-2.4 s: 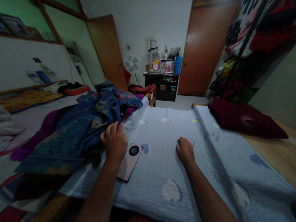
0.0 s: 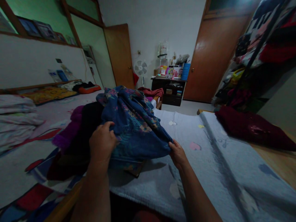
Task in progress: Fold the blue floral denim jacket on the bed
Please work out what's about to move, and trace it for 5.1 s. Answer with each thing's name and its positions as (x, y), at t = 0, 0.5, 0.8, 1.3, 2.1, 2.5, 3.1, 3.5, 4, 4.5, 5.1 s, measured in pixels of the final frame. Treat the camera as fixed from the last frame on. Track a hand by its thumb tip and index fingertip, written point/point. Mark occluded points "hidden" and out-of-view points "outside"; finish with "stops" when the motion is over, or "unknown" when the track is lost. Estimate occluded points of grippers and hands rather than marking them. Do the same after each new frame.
blue floral denim jacket: (132, 126) (135, 123) (134, 120) (136, 123) (147, 127) (167, 148) (174, 156) (177, 157) (173, 146) (169, 138) (168, 136)
left hand: (112, 131)/(114, 125) (137, 135)/(139, 129) (152, 141)/(139, 129) (163, 155)/(151, 138) (154, 139)/(152, 132) unknown
right hand: (168, 142)/(166, 139) (169, 145)/(168, 141) (163, 147)/(162, 141) (159, 149)/(158, 143) (194, 152)/(186, 146) (205, 148)/(198, 143) (206, 162)/(205, 165) (194, 162)/(201, 153) (199, 145)/(195, 136) (195, 134)/(196, 126) (190, 150)/(191, 140)

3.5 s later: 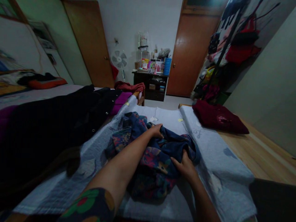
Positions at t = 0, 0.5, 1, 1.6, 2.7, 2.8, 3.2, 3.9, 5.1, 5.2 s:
blue floral denim jacket: (156, 154) (152, 143) (149, 135) (147, 133) (153, 128) (152, 128) (154, 128) (156, 130) stops
left hand: (162, 139)/(164, 126) (156, 122)/(156, 121) (143, 116)/(136, 109) (140, 158)/(145, 142) (163, 141)/(163, 135) (163, 144)/(163, 137) (162, 147)/(163, 141) (144, 134)/(147, 131) (144, 137)/(145, 125) (141, 138)/(142, 126)
right hand: (172, 157)/(179, 146) (177, 140)/(173, 131) (174, 128)/(176, 121) (169, 145)/(170, 135) unknown

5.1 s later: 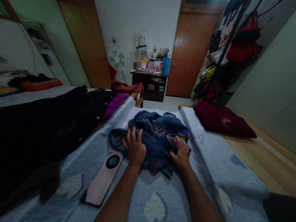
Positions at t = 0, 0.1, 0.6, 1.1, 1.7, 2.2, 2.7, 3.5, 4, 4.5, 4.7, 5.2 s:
blue floral denim jacket: (155, 137) (155, 137) (158, 139) (163, 140) (161, 139) (160, 142) (154, 143) (153, 141) (152, 141) (156, 142) (157, 142) (159, 142)
left hand: (141, 144)/(142, 130) (137, 145)/(139, 132) (138, 146)/(142, 137) (148, 155)/(157, 146) (148, 148)/(145, 140) (141, 152)/(145, 144) (133, 156)/(139, 143) (167, 170)/(166, 153) (163, 165)/(165, 156) (162, 160)/(161, 153) (161, 158)/(160, 153) (160, 157)/(160, 151)
right hand: (173, 150)/(175, 137) (173, 150)/(175, 137) (174, 150)/(174, 140) (183, 146)/(183, 138) (180, 150)/(179, 139) (180, 154)/(185, 143) (180, 155)/(185, 145) (180, 154)/(184, 143) (190, 147)/(185, 138) (209, 148)/(202, 141) (199, 153)/(199, 139) (174, 174)/(171, 159)

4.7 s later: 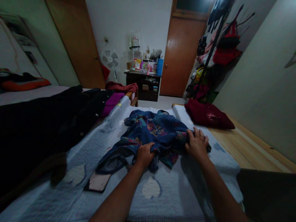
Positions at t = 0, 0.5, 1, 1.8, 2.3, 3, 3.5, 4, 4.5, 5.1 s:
blue floral denim jacket: (152, 135) (154, 136) (153, 134) (153, 138) (152, 140) (159, 145) (160, 146) (159, 145) (157, 145) (156, 143)
left hand: (156, 149)/(155, 145) (155, 148)/(155, 143) (154, 147)/(154, 142) (157, 160)/(161, 150) (162, 180)/(166, 167) (149, 123)/(150, 116) (148, 118)/(141, 111) (141, 113)/(142, 112) (137, 116)/(134, 110) (133, 129)/(131, 122)
right hand: (188, 142)/(187, 131) (167, 161)/(165, 149) (185, 143)/(179, 139) (184, 145)/(181, 144) (158, 136)/(157, 129) (156, 139)/(157, 134) (156, 139)/(157, 134) (158, 138)/(156, 134) (153, 141)/(152, 136) (164, 133)/(161, 129)

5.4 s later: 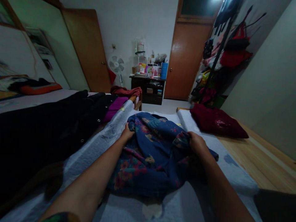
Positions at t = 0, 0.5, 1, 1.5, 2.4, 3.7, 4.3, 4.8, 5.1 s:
left hand: (136, 132)/(129, 122) (123, 121)/(123, 116) (154, 156)/(156, 145) (158, 182)/(164, 165) (148, 170)/(152, 158) (147, 176)/(156, 163) (138, 189)/(152, 166) (132, 171)/(141, 156) (137, 166)/(141, 154)
right hand: (192, 138)/(186, 134) (194, 137)/(190, 134) (197, 142)/(189, 137) (197, 149)/(201, 142) (201, 137)/(200, 127) (167, 184)/(165, 175) (170, 173)/(166, 167) (171, 165)/(167, 168) (171, 168)/(168, 166)

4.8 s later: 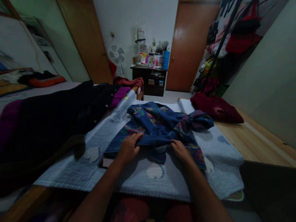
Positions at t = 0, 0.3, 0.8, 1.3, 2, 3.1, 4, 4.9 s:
blue floral denim jacket: (157, 131) (157, 131) (158, 131) (159, 132) (159, 135) (158, 137) (162, 136) (161, 136)
left hand: (138, 145)/(144, 134) (141, 142)/(145, 133) (135, 138)/(138, 130) (136, 138)/(138, 135) (149, 157)/(150, 156) (145, 167)/(151, 141) (146, 162)/(150, 153) (143, 175)/(152, 167)
right hand: (171, 143)/(167, 145) (170, 145)/(167, 144) (167, 149)/(165, 139) (163, 158)/(158, 156) (157, 161)/(154, 162) (207, 146)/(201, 143) (161, 159)/(158, 155) (164, 155)/(161, 153)

